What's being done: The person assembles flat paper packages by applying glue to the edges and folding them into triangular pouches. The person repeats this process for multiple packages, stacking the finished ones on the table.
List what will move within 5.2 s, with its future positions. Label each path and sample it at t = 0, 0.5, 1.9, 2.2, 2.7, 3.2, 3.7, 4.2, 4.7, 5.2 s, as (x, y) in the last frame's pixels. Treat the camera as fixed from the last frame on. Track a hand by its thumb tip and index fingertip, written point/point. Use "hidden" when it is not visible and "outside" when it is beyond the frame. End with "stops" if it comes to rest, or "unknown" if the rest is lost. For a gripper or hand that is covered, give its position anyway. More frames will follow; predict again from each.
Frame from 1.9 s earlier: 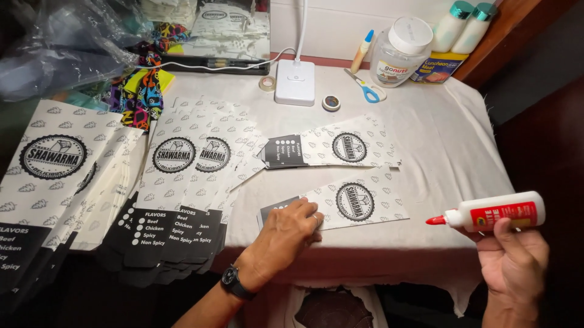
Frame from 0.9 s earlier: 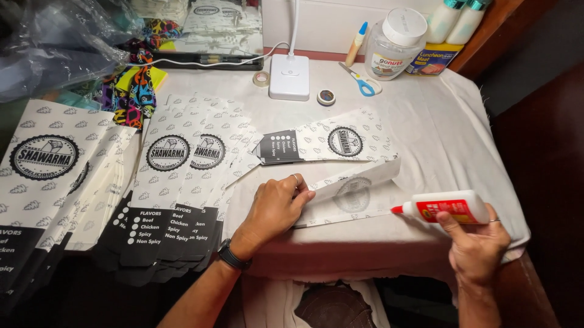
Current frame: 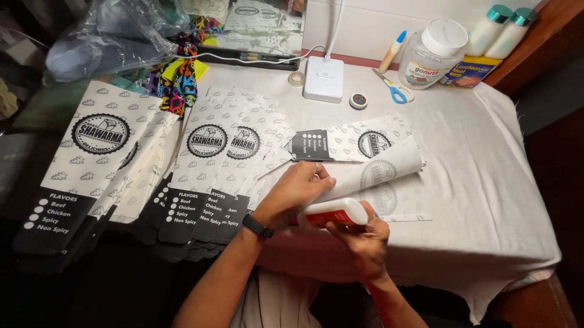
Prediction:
white glue bottle with red nozzle: (332, 215) (388, 249) (476, 200) (485, 221) (542, 229) (485, 230) (410, 227) (384, 214) (491, 214) (491, 214)
shawarma paper pouch: (360, 190) (358, 199) (199, 161) stops
shawarma paper pouch: (354, 144) (354, 144) (374, 206) (376, 209) (371, 209) (369, 201) (366, 194) (363, 194) (371, 210) (374, 212)
left hand: (332, 182)/(325, 190) (338, 234)/(341, 214) (344, 229)/(342, 211) (349, 232)/(341, 225) (348, 226)/(336, 224) (336, 200)/(327, 205) (330, 193)/(326, 200) (333, 203)/(333, 198) (339, 235)/(346, 223) (349, 240)/(344, 226)
right hand: (329, 223)/(342, 214) (397, 245)/(389, 216) (466, 209)/(470, 194) (482, 220)/(493, 208) (552, 237)/(569, 229) (492, 235)/(514, 231) (414, 235)/(433, 224) (397, 220)/(415, 206) (440, 222)/(443, 198) (435, 236)/(453, 222)

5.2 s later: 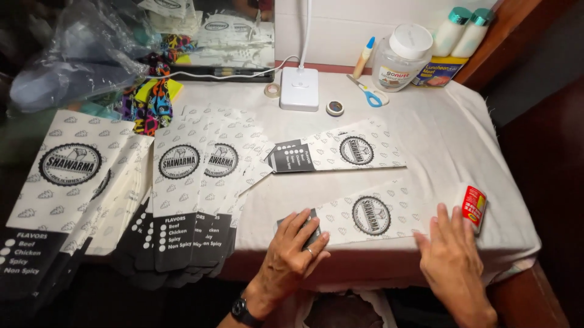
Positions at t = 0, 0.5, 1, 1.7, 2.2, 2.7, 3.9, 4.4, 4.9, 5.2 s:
white glue bottle with red nozzle: (472, 211) (472, 211) (472, 211) (464, 212) (452, 211) (426, 216) (461, 200) stops
shawarma paper pouch: (353, 219) (203, 171) (191, 174) stops
shawarma paper pouch: (337, 153) (335, 152) (346, 203) (352, 207) (351, 200) (346, 197) (339, 201) stops
left hand: (330, 249)/(324, 236) (172, 198)/(164, 195) (317, 235)/(317, 215) (311, 221)/(310, 216) (304, 209)/(302, 214) (302, 201)/(300, 209) (307, 230)/(309, 221) (294, 220)/(296, 215) (297, 219)/(301, 214) (296, 220)/(308, 217)
right hand: (416, 236)/(432, 221) (352, 173)/(346, 159) (384, 222)/(380, 210) (460, 206)/(468, 201) (444, 216)/(476, 207) (417, 221)/(446, 211) (413, 221)/(410, 211) (386, 220)/(382, 216) (385, 220)/(383, 216) (383, 224)/(373, 217)

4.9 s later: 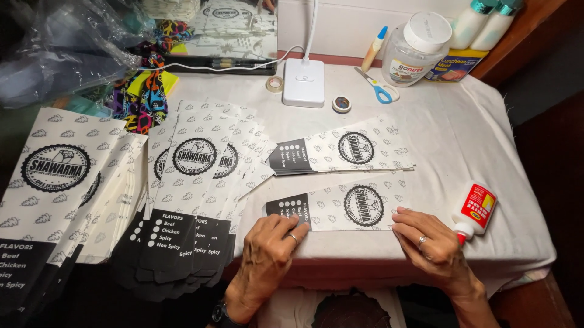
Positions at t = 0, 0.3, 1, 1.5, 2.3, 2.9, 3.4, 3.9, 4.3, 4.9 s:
white glue bottle with red nozzle: (475, 210) (475, 210) (475, 210) (475, 210) (475, 210) (475, 210) (474, 212) (529, 232) (495, 238) (451, 239)
shawarma paper pouch: (341, 208) (341, 207) (341, 206) (339, 207) (344, 225) (204, 181) (209, 185) stops
shawarma paper pouch: (336, 151) (336, 151) (336, 151) (336, 151) (336, 151) (350, 207) (351, 214) (352, 213) (352, 217) (351, 212)
left hand: (300, 228)/(305, 224) (299, 229)/(312, 226) (327, 217)/(331, 197) (297, 220)/(269, 196) (326, 263)/(337, 217) (194, 186)/(171, 162) (321, 233)/(325, 218) (319, 230)/(313, 230) (319, 222)/(312, 224) (316, 205)/(304, 214)
right hand: (394, 230)/(392, 227) (392, 234)/(381, 227) (355, 227)/(358, 183) (366, 224)/(399, 171) (389, 173)/(384, 151) (390, 240)/(383, 227) (469, 216)/(491, 202) (540, 235)/(531, 237) (506, 245)/(528, 237) (453, 244)/(473, 236)

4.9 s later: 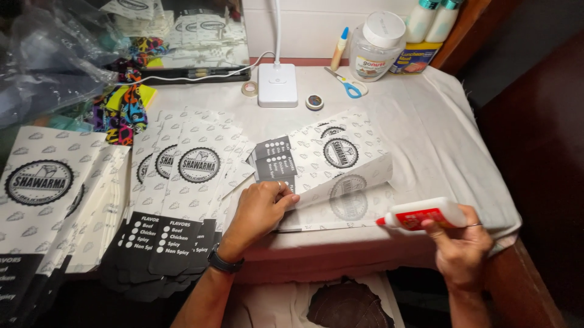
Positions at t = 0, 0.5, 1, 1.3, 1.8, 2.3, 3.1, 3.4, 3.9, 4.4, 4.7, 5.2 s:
white glue bottle with red nozzle: (423, 215) (317, 219) (421, 189) (442, 191) (443, 191) (443, 191) (443, 191) (443, 191) (443, 191) (443, 191) (442, 190) (492, 201)
shawarma paper pouch: (329, 199) (327, 192) (328, 205) (330, 206) (328, 207) (328, 207) (327, 205) (328, 206) (327, 207) (188, 173) (161, 188) (161, 188)
left hand: (296, 196)/(286, 206) (292, 195)/(278, 206) (296, 222)/(302, 211) (299, 230)/(299, 225) (283, 232)/(287, 223) (285, 228)/(288, 223) (289, 239)/(294, 225) (333, 211)/(318, 185) (317, 238)/(290, 203) (171, 204)/(153, 194) (176, 202)/(181, 178) (299, 218)/(302, 218)
right hand: (426, 220)/(443, 211) (321, 227)/(336, 212) (433, 187)/(452, 179) (444, 187)/(447, 177) (375, 227)/(372, 222) (377, 224)/(372, 221) (344, 219)/(341, 180) (345, 223)/(345, 179) (356, 227)/(390, 168) (409, 198)/(404, 185) (433, 192)/(464, 173) (487, 203)/(489, 199)

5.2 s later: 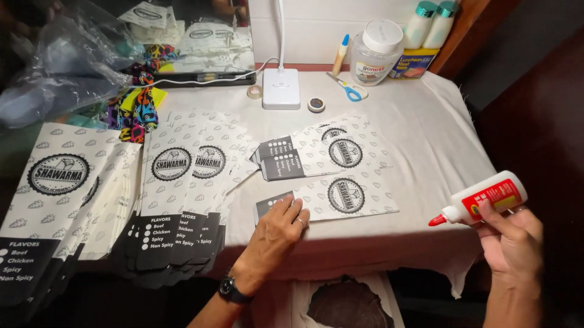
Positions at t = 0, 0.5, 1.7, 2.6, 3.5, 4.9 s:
white glue bottle with red nozzle: (485, 200) (474, 198) (333, 211) (427, 188) stops
shawarma paper pouch: (328, 200) (330, 200) (326, 188) (327, 200) stops
left hand: (298, 215)/(302, 215) (309, 212)/(300, 210) (295, 189)/(288, 197) (303, 229)/(307, 215) (282, 225)/(286, 220) (289, 215)/(270, 197)
right hand: (481, 202)/(483, 198) (476, 203)/(495, 201) (333, 221)/(348, 208) (422, 188)/(425, 182) (369, 216)/(367, 213) (343, 220)/(353, 168)

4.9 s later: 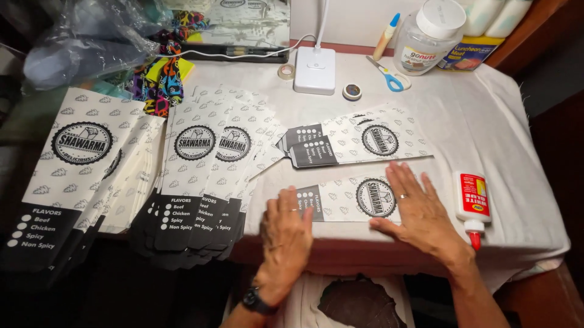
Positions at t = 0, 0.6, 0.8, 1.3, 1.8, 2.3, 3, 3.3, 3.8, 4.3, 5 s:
white glue bottle with red nozzle: (473, 200) (473, 200) (473, 200) (473, 200) (474, 201) (512, 211) (482, 218) (411, 220) (332, 222) (472, 194) (477, 199)
shawarma paper pouch: (353, 199) (354, 200) (353, 201) (253, 166) (195, 165) stops
shawarma paper pouch: (358, 145) (358, 145) (358, 145) (363, 156) (361, 202) (365, 201) (362, 199) (361, 194) (359, 191) (358, 206) (357, 204)
left hand: (313, 209)/(294, 187) (316, 218)/(281, 188) (341, 224)/(329, 188) (224, 189)/(216, 166) (317, 218)/(324, 195) (331, 204)/(329, 201) (327, 194)/(327, 194) (324, 190)/(323, 199) (324, 186)/(321, 197) (331, 212)/(328, 207) (308, 228)/(312, 219)
right hand: (370, 221)/(388, 166) (379, 249)/(407, 198) (415, 208)/(430, 187) (395, 179)/(381, 165) (472, 202)/(500, 186) (503, 215)/(524, 204) (468, 223)/(501, 221) (403, 231)/(429, 221) (326, 234)/(346, 221) (476, 190)/(496, 182) (414, 229)/(408, 221)

